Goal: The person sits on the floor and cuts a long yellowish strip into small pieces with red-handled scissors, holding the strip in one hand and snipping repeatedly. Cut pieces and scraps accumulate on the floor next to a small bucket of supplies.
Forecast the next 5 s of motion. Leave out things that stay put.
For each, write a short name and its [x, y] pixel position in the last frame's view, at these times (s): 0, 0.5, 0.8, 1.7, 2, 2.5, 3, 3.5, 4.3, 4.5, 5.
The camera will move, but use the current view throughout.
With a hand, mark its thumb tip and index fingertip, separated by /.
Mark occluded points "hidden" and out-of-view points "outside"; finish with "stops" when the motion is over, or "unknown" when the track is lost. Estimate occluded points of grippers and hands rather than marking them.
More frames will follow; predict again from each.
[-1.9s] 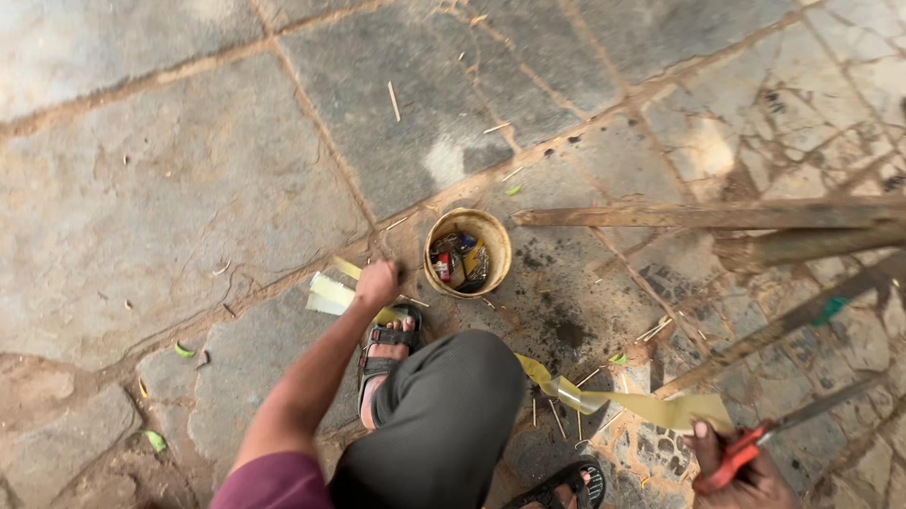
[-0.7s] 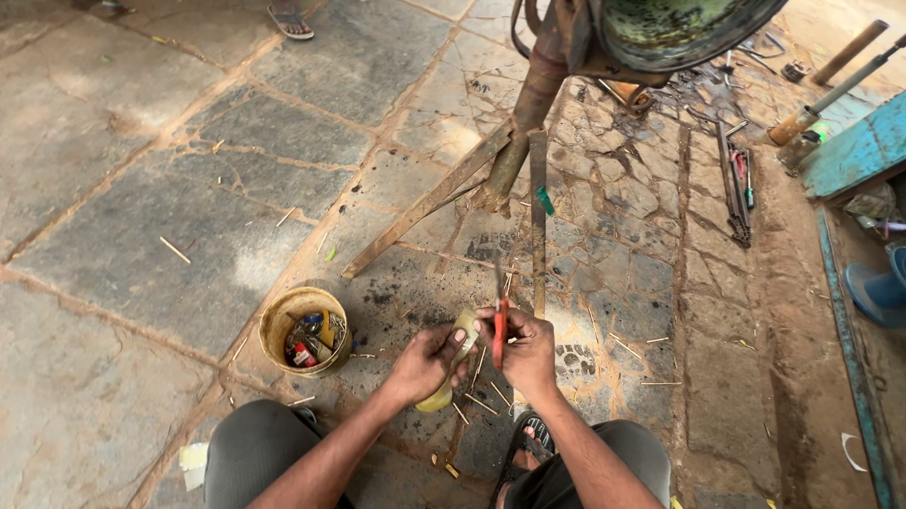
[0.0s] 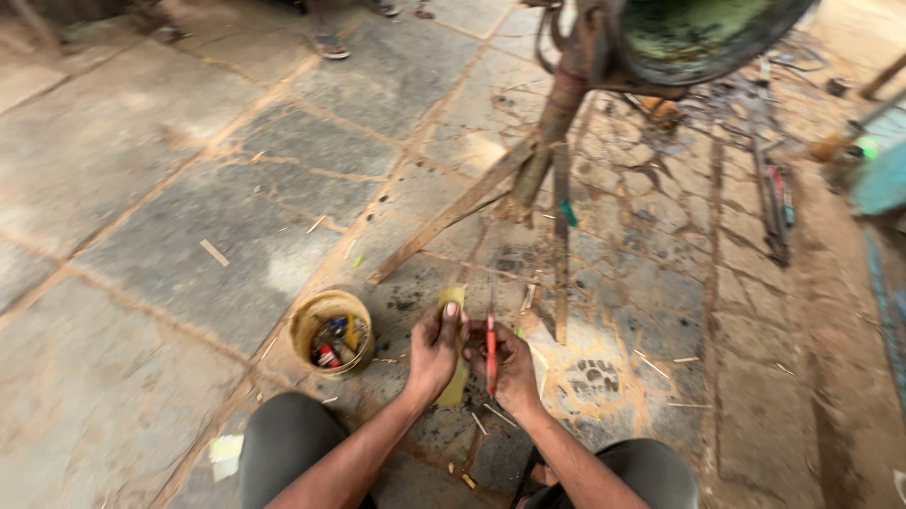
red-handled scissors: [491, 328] [459, 343] [468, 341] [474, 366] [461, 381] [467, 374] [469, 371] [471, 369] [472, 357] [507, 325] [566, 340]
long yellowish strip: [453, 370] [411, 346] [405, 337] [415, 341] [427, 334] [419, 343] [420, 346] [424, 346] [432, 365] [432, 376] [488, 367]
left hand: [456, 308]/[466, 323] [342, 258]/[357, 259] [351, 261]/[358, 254] [406, 311]/[410, 311] [401, 297]/[416, 283] [407, 304]/[425, 293] [422, 310]/[436, 304] [426, 311]/[436, 311] [443, 327]/[453, 324] [449, 333]/[460, 328] [276, 403]/[266, 395]
right hand: [468, 354]/[469, 335] [446, 374]/[445, 372] [453, 372]/[452, 366] [489, 380]/[473, 397] [466, 412]/[469, 417] [467, 406]/[468, 406] [469, 404]/[470, 405] [469, 400]/[471, 404] [474, 381]/[473, 384] [487, 357]/[490, 347] [551, 335]/[556, 325]

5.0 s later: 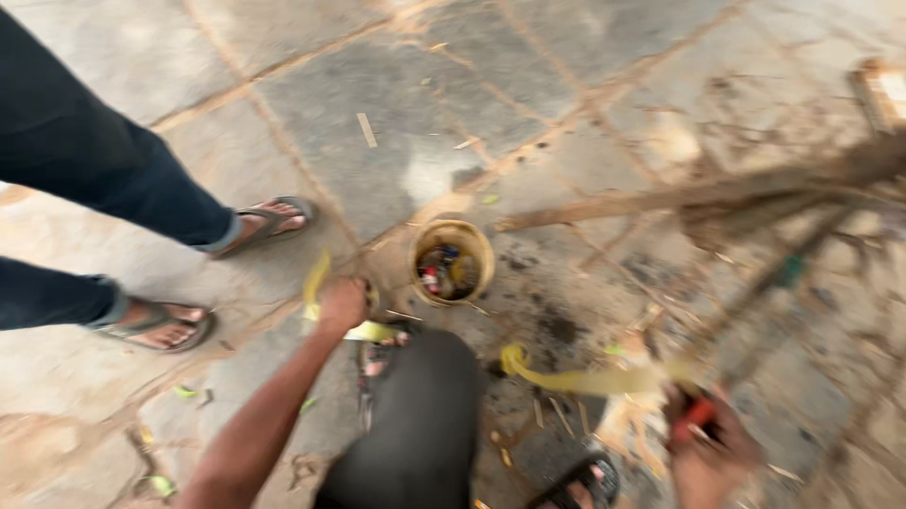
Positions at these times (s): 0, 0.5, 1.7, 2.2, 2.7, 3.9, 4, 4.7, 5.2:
red-handled scissors: [704, 406] [763, 422] [701, 368] [684, 349] [651, 358] [604, 368] [613, 369] [579, 386] [592, 386]
long yellowish strip: [595, 382] [624, 415] [592, 386] [614, 357] [589, 360] [589, 414] [590, 409] [571, 340] [586, 344]
cut yellowish strip piece: [319, 283] [331, 311] hidden [323, 325] stops
left hand: [375, 300]/[369, 288] [391, 313]/[397, 305] [640, 371]/[641, 379] [625, 364]/[619, 379] [624, 306]/[622, 327] [585, 408]/[569, 398] [577, 398]/[563, 390] [577, 281]/[601, 285] [590, 297]/[616, 301]
right hand: [688, 391]/[700, 385] [705, 392]/[713, 389] [663, 373]/[667, 360] [650, 362]/[653, 359] [615, 363]/[623, 348] [620, 415]/[626, 414] [620, 405]/[624, 397] [583, 412]/[571, 420] [572, 410]/[572, 431]

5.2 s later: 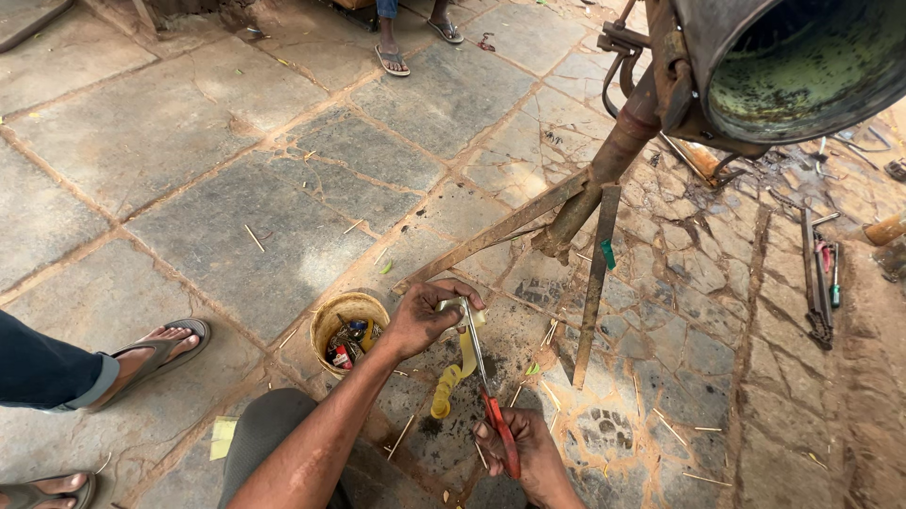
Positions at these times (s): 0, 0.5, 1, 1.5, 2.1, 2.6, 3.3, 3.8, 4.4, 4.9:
red-handled scissors: [488, 397] [492, 394] [494, 386] [533, 340] [651, 368] [639, 366] [575, 328] [568, 345] [559, 340] [494, 358]
long yellowish strip: [464, 359] [469, 366] [468, 376] [457, 394] [549, 432] [548, 430] [493, 372] [489, 387] [495, 371] [448, 354]
left hand: [456, 318]/[476, 314] [472, 329]/[487, 325] [481, 339]/[491, 334] [462, 359]/[486, 354] [301, 406]/[298, 403] [317, 392]/[312, 382] [522, 344]/[520, 312] [519, 365]/[518, 380] [514, 358]/[516, 374] [421, 255]/[435, 266]
right hand: [477, 426]/[485, 447] [483, 423]/[487, 429] [485, 412]/[487, 419] [509, 376]/[511, 357] [608, 373]/[615, 373] [598, 375]/[608, 372] [536, 358]/[540, 339] [535, 361]/[540, 349] [532, 360]/[535, 346] [469, 387]/[469, 380]

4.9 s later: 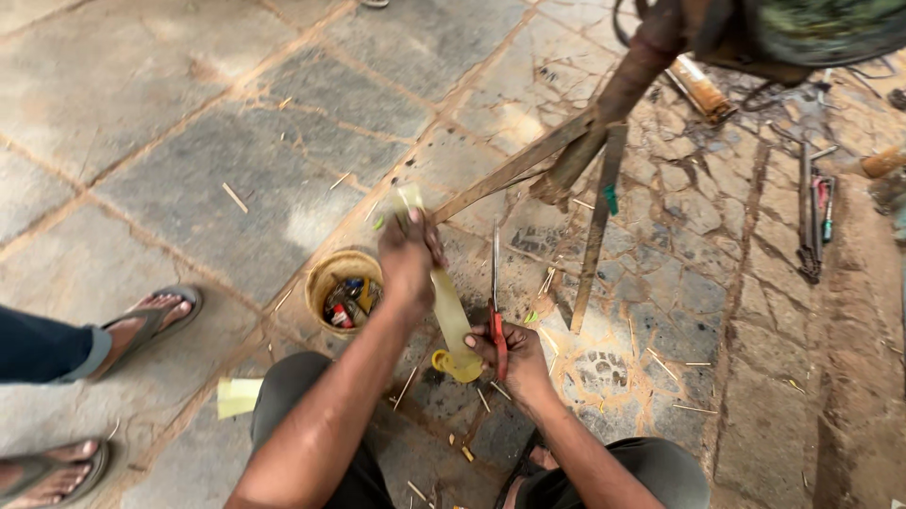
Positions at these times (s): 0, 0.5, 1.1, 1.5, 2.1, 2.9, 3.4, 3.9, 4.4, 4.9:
red-handled scissors: [495, 311] [495, 316] [490, 320] [484, 322] [483, 323] [490, 343] [481, 365] [496, 351] [497, 350] [501, 343]
long yellowish strip: [449, 311] [435, 310] [463, 321] [428, 308] [432, 308] [489, 388] [442, 291] [472, 318] [468, 314] [468, 327]
left hand: [416, 210]/[431, 221] [384, 196]/[397, 203] [460, 228]/[472, 242] [378, 191]/[392, 197] [385, 200]/[400, 204] [481, 380]/[477, 377] [425, 245]/[434, 245] [459, 276]/[477, 267] [463, 277]/[480, 266] [477, 291]/[494, 286]
right hand: [471, 341]/[471, 334] [476, 348]/[473, 340] [464, 338]/[471, 336] [464, 353]/[465, 349] [466, 353]/[465, 348] [511, 375]/[517, 374] [492, 387]/[483, 403] [496, 386]/[496, 391] [494, 385]/[493, 387] [497, 372]/[504, 361]

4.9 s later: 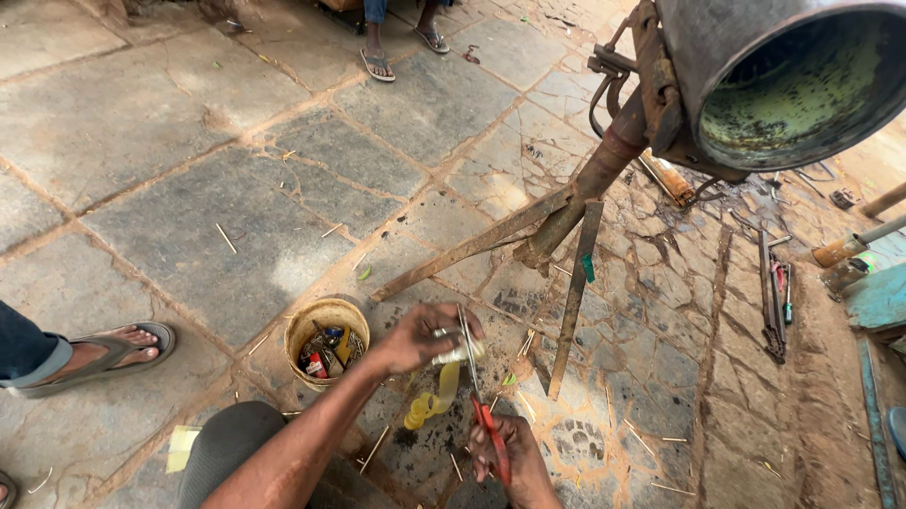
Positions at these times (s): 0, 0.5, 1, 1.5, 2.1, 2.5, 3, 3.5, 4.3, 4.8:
red-handled scissors: [478, 402] [534, 372] [560, 374] [620, 364] [584, 380] [555, 338] [545, 355] [534, 344] [465, 376] [481, 383]
long yellowish strip: [447, 382] [452, 402] [499, 415] [533, 435] [496, 411] [476, 393] [467, 400] [458, 409] [421, 372] [430, 373]
cut yellowish strip piece: hidden hidden [245, 320] [211, 442] [193, 441] stops
left hand: [459, 346]/[475, 342] [467, 373]/[485, 373] [286, 370]/[301, 342] [283, 417]/[277, 413] [329, 337]/[328, 335] [513, 349]/[507, 331] [499, 375]/[499, 388] [497, 366]/[495, 386] [381, 274]/[398, 283] [404, 290]/[391, 263]
right hand: [473, 432]/[481, 421] [510, 397]/[508, 382] [530, 390]/[537, 379] [568, 375]/[573, 368] [572, 386]/[573, 376] [525, 364]/[527, 351] [518, 370]/[520, 362] [509, 362]/[511, 354] [444, 406]/[444, 404] [465, 409]/[465, 409]

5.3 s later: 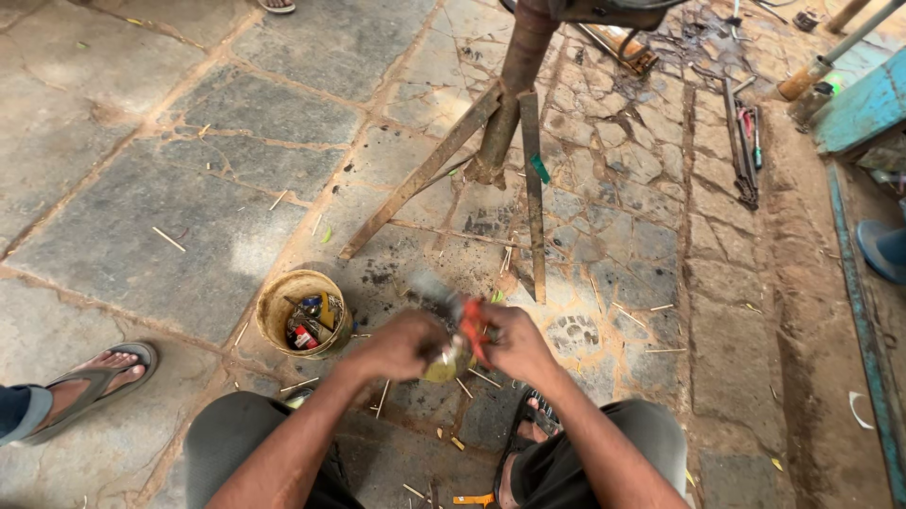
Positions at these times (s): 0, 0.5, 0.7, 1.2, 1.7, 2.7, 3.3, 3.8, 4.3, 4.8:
red-handled scissors: [464, 311] [447, 352] [453, 345] [460, 335] [459, 332] [500, 281] [564, 270] [575, 273] [506, 274] [513, 280]
long yellowish strip: [443, 365] [384, 312] [411, 329] [414, 334] [398, 336] [414, 355] [470, 342] [485, 344] [444, 347] [440, 359]
cut yellowish strip piece: hidden hidden hidden hidden hidden hidden [205, 430] [223, 427] [198, 447] [198, 447]
left hand: [435, 354]/[437, 354] [377, 260]/[387, 266] [390, 271]/[404, 272] [405, 279]/[420, 274] [410, 283]/[426, 275] [429, 317]/[446, 317] [261, 396]/[258, 394] [290, 395]/[290, 390] [441, 288]/[438, 273] [473, 308]/[478, 318]
right hand: [470, 344]/[471, 329] [456, 380]/[459, 387] [457, 378]/[460, 385] [470, 361]/[466, 367] [462, 366]/[469, 374] [480, 321]/[478, 308] [536, 312]/[544, 308] [546, 306]/[559, 290] [481, 307]/[482, 297] [488, 300]/[488, 284]

